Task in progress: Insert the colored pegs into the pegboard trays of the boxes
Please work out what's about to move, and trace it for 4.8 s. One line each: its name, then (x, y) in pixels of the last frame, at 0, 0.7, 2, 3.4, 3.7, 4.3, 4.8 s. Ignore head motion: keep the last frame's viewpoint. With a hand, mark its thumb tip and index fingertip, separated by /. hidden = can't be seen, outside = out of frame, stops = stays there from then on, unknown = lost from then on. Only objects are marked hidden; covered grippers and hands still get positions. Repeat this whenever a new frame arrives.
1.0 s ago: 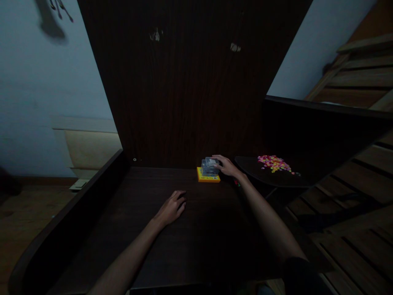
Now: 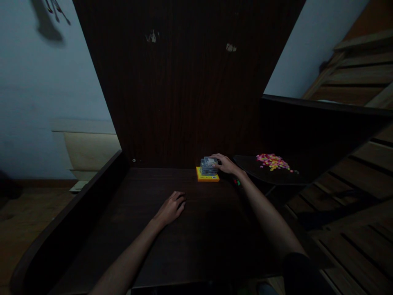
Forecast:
left hand: (185, 204)/(188, 202) (184, 204)/(187, 202) (185, 203)/(187, 202) (180, 215)/(182, 200) unknown
right hand: (213, 166)/(208, 158) (214, 169)/(209, 153) (215, 166)/(212, 156) (195, 213)/(192, 199) stops

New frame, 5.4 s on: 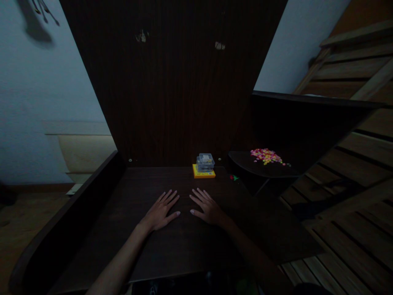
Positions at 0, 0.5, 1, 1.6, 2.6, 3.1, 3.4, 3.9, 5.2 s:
small clear box of white pegs: (206, 157) (206, 157) (206, 157) (206, 157) (206, 157) (205, 158) (205, 158) (205, 160) (191, 188)
clear box of pale yellow pegs: (206, 161) (206, 161) (206, 161) (206, 161) (206, 161) (205, 162) (205, 162) (203, 163) (185, 195)
clear box for dark red pegs: (206, 166) (206, 166) (206, 166) (206, 166) (206, 166) (205, 166) (204, 166) (204, 167) (188, 202)
right hand: (192, 212)/(189, 196) (192, 212)/(189, 196) (192, 213)/(189, 196) (192, 213)/(189, 196) (193, 208)/(190, 194) (205, 168)/(202, 151) (205, 170)/(201, 155) (204, 171)/(201, 159) (187, 201)/(188, 187)

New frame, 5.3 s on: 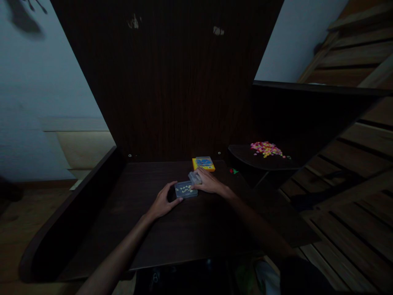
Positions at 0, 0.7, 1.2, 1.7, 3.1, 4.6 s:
small clear box of white pegs: (195, 178) (207, 183) stops
clear box of pale yellow pegs: (185, 189) (163, 189) (166, 201) (172, 204) stops
clear box for blue pegs: (204, 161) (204, 161) (200, 163) (180, 177) (171, 179) (145, 175)
bunch of blue pegs: (204, 163) (204, 163) (201, 164) (180, 177) (171, 180) (147, 179)
left hand: (181, 198)/(177, 182) (160, 198)/(154, 185) (156, 211)/(158, 195) (164, 215)/(166, 198) (171, 186)/(166, 169) (135, 186)/(144, 173)
right hand: (190, 188)/(193, 177) (202, 174)/(204, 167) (199, 169)/(198, 161) (181, 185)/(179, 173) (172, 174)/(172, 173) (189, 192)/(184, 186)

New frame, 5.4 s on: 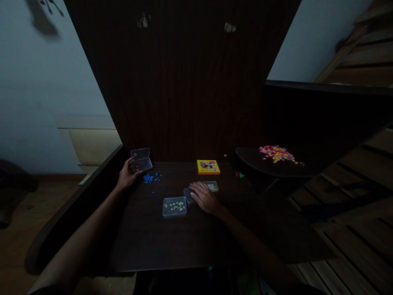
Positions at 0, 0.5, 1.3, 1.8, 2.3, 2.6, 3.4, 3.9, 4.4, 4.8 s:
clear box for dark red pegs: (194, 194) (194, 194) (194, 194) (194, 194) (195, 195) (195, 195) (184, 185) (174, 189) stops
left hand: (142, 170)/(135, 158) (147, 168)/(145, 167) (163, 180)/(162, 170) (158, 189)/(155, 174) (162, 179)/(165, 176) (156, 183)/(157, 179) (156, 177)/(154, 172) (175, 197)/(172, 178) (175, 198)/(173, 180) (174, 201)/(167, 178)
right hand: (192, 194)/(188, 188) (192, 194)/(188, 189) (192, 194)/(187, 189) (192, 194)/(187, 190) (196, 204)/(191, 187) (197, 203)/(191, 186) (185, 193)/(181, 176) (177, 197)/(171, 186) (177, 197)/(173, 189) (179, 178)/(175, 173)

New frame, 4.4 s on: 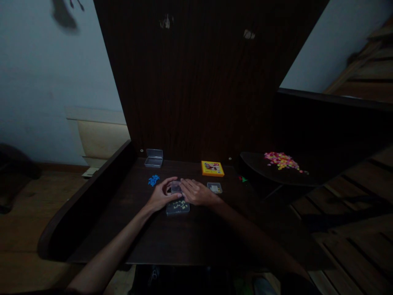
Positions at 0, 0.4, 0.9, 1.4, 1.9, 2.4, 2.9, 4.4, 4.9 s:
clear box for dark red pegs: (180, 188) (181, 188) (163, 183) (137, 175) (144, 178) (148, 179) (147, 176) (138, 163) (141, 159)
bunch of dark red pegs: hidden (179, 189) (163, 184) (138, 177) hidden hidden hidden (149, 181) (149, 181)
left hand: (181, 196)/(178, 178) (180, 199)/(173, 176) (165, 190)/(158, 171) (140, 183)/(133, 168) (144, 185)/(148, 174) (138, 189)/(150, 178) (133, 189)/(144, 178) (136, 172)/(136, 165) (134, 167)/(135, 163)
right hand: (182, 195)/(178, 187) (186, 177)/(182, 171) (182, 166)/(182, 166) (189, 188)/(186, 189) (189, 189)/(185, 190) (188, 190)/(185, 191) (188, 191)/(184, 192) stops

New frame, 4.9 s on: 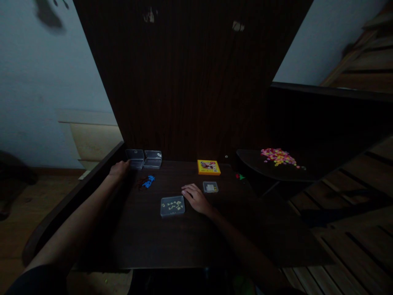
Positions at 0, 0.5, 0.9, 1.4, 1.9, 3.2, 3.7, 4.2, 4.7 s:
left hand: (128, 169)/(130, 164) (149, 177)/(150, 170) (158, 182)/(157, 176) (156, 179)/(155, 170) (171, 219)/(171, 192) stops
right hand: (183, 192)/(180, 195) (183, 192)/(180, 195) (182, 195)/(179, 195) (173, 221)/(169, 201) (174, 215)/(170, 205) (172, 218)/(170, 204) stops

